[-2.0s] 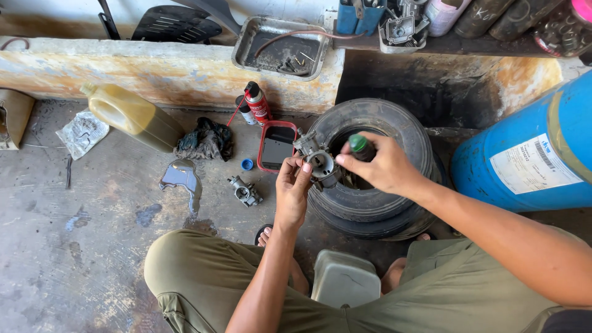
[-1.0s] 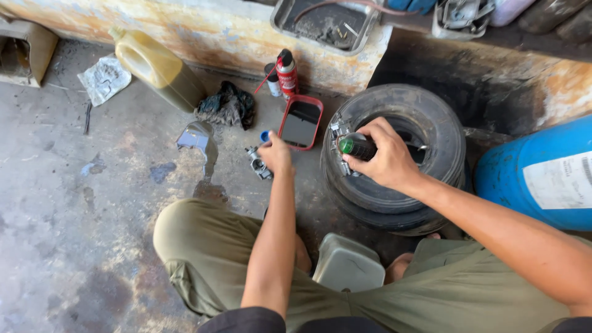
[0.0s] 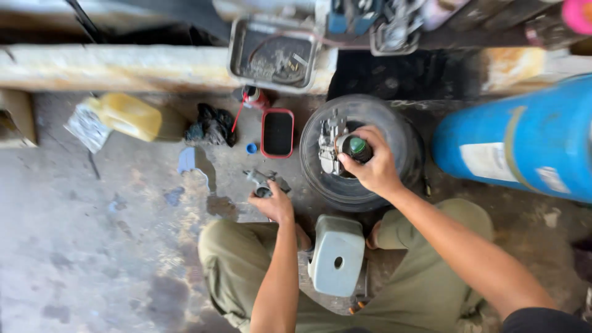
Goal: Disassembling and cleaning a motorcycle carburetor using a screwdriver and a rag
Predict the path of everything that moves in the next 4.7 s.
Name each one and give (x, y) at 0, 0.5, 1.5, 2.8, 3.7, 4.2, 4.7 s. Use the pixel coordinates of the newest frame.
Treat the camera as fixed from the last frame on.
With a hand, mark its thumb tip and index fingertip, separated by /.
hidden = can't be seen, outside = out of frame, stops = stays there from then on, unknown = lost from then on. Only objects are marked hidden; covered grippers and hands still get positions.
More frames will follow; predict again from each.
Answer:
larger metal carburetor: (331, 146) outside outside hidden hidden hidden outside
smaller metal carburetor: (265, 184) hidden hidden hidden hidden hidden outside
green and black screwdriver: (358, 148) outside outside hidden hidden hidden outside
left hand: (271, 181)/(254, 191) (513, 295)/(426, 259) outside unknown
right hand: (340, 157)/(351, 139) outside outside unknown

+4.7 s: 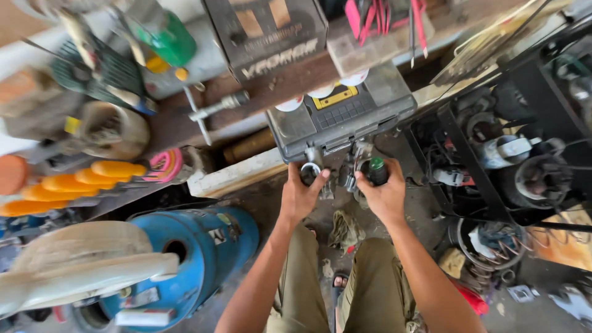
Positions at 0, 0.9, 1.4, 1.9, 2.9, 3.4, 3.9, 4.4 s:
larger metal carburetor: (356, 165) (350, 165) (370, 151) (367, 104) (364, 94) stops
smaller metal carburetor: (313, 169) (310, 164) (324, 150) (341, 105) (334, 99) (334, 104) stops
green and black screwdriver: (376, 170) (372, 169) (392, 155) (393, 86) (393, 79) (399, 138) (355, 196) (340, 192)
left hand: (329, 170)/(306, 166) (322, 166)/(302, 158) (340, 157)/(318, 143) (350, 112)/(338, 94) (340, 117)/(319, 93) (337, 156)/(345, 164) (345, 172)/(346, 174) (346, 171)/(345, 170)
right hand: (355, 176)/(374, 165) (352, 174)/(366, 165) (368, 157)/(385, 150) (372, 90)/(388, 92) (379, 81)/(380, 90) (397, 137)/(392, 137) (349, 197)/(361, 192) (336, 197)/(340, 192)

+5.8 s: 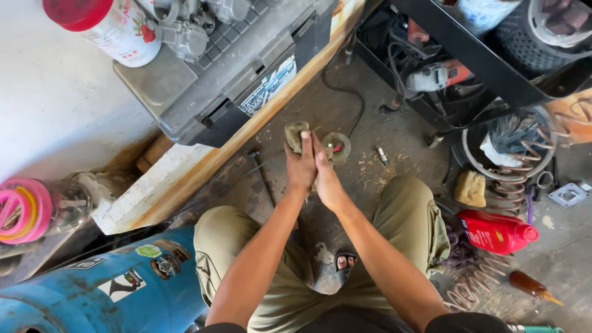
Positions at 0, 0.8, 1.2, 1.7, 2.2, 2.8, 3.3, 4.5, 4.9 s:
khaki rag: (298, 137) (324, 146) (321, 142) (332, 142) (345, 131) (327, 138) (327, 132) (447, 146) (502, 156)
left hand: (308, 132)/(288, 142) (327, 137)/(322, 139) (302, 114)/(337, 123) (317, 131)/(347, 129) (296, 123)/(316, 112) (331, 132)/(317, 132) (322, 112)/(326, 117) (487, 133)/(464, 127) (519, 137)/(525, 147)
right hand: (317, 150)/(310, 133) (320, 189)/(311, 169) (320, 160)/(323, 124) (349, 139)/(337, 130) (371, 126)/(356, 112) (344, 148)/(337, 124) (359, 155)/(343, 135) (491, 195)/(495, 162) outside

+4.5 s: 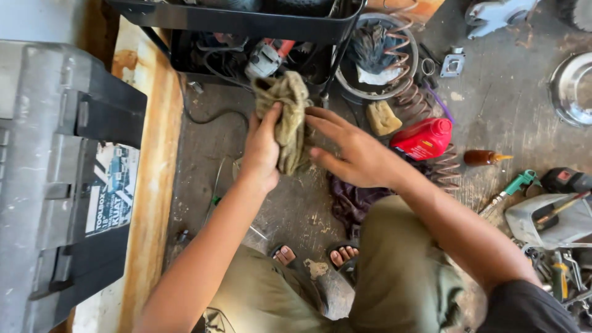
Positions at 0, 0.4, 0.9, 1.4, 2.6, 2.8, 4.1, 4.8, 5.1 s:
khaki rag: (285, 118) (330, 96) (319, 97) (322, 112) (313, 167) (308, 190) (220, 225) (267, 200) (264, 216)
red oil bottle: (423, 139) (423, 139) (423, 139) (423, 139) (398, 119) (372, 128) (115, 144) (164, 167) (164, 167)
yellow funnel: (314, 193) (314, 193) (314, 193) (314, 193) (314, 193) (314, 193) (314, 193) (347, 171) (345, 170)
left hand: (281, 99)/(275, 99) (309, 84)/(325, 84) (310, 89)/(308, 80) (321, 103)/(311, 98) (308, 179)/(296, 143) (299, 201)/(299, 170) (215, 234)/(209, 213) (263, 206)/(256, 183) (263, 218)/(254, 202)
right hand: (315, 153)/(302, 121) (521, 42)/(504, 31) (455, 42)/(438, 33) (476, 84)/(478, 71) (406, 131)/(421, 99) (383, 140)/(396, 107) (151, 124)/(128, 116) (357, 173)/(362, 161) (351, 173)/(356, 159)

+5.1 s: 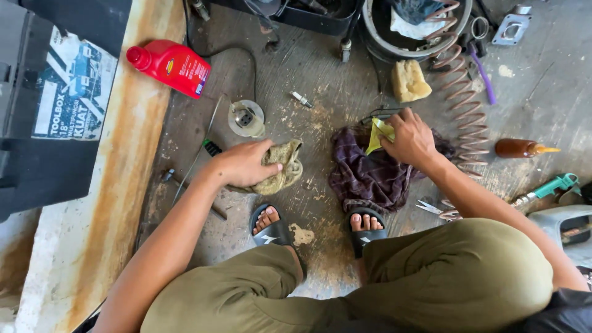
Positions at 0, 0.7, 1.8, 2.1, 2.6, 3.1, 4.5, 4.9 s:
khaki rag: (279, 166) (284, 164) (359, 95) (337, 71) (293, 73) (312, 127) (299, 36) (319, 51)
yellow funnel: (379, 134) (382, 135) (386, 102) (357, 92) (336, 84) (318, 73) (259, 16) (289, 25)
left hand: (279, 168)/(271, 150) (280, 158)/(273, 144) (371, 100)/(355, 77) (347, 83)/(327, 75) (284, 47)/(272, 46) (288, 63)/(318, 71) outside outside
right hand: (382, 141)/(390, 127) (389, 134)/(394, 125) (400, 129)/(408, 125) (371, 116)/(380, 114) (365, 123)/(365, 117) (358, 101)/(352, 99) (286, 83)/(309, 45) (313, 85)/(320, 43)

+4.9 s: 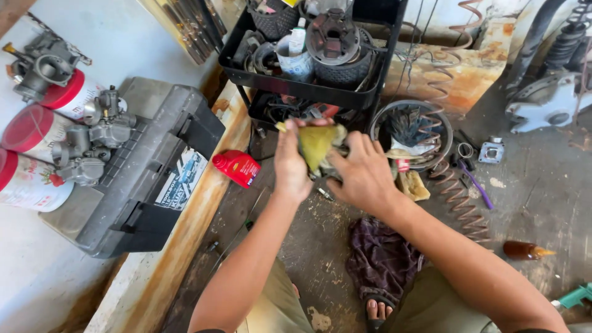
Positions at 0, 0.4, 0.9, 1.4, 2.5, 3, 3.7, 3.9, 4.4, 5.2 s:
khaki rag: (333, 159) (355, 219) (331, 190) (341, 218) (318, 185) (145, 221) (201, 217) (248, 190) (328, 184) (335, 169)
yellow funnel: (316, 143) (328, 158) (337, 158) (323, 150) (81, 224) (65, 208) (49, 220) (49, 220) hidden hidden
dark purple cloth: (382, 259) (382, 259) (382, 259) (382, 259) (382, 259) (382, 259) (382, 259) (382, 259) (382, 259) (383, 241)
left hand: (285, 123)/(304, 124) (301, 132)/(315, 138) (313, 130)/(325, 136) (298, 124)/(311, 131) (48, 220)/(38, 208) (48, 203)/(19, 201) (171, 228)/(152, 211) (250, 206)/(255, 189) (320, 186)/(321, 180) (332, 169)/(330, 173)
right hand: (330, 180)/(333, 155) (326, 185)/(347, 194) (340, 181)/(346, 180) (352, 164)/(338, 163) (329, 183)/(311, 151) (143, 215)/(127, 185) (219, 191)/(209, 190) (256, 185)/(252, 170) (406, 154)/(391, 154) (371, 265)/(382, 244)

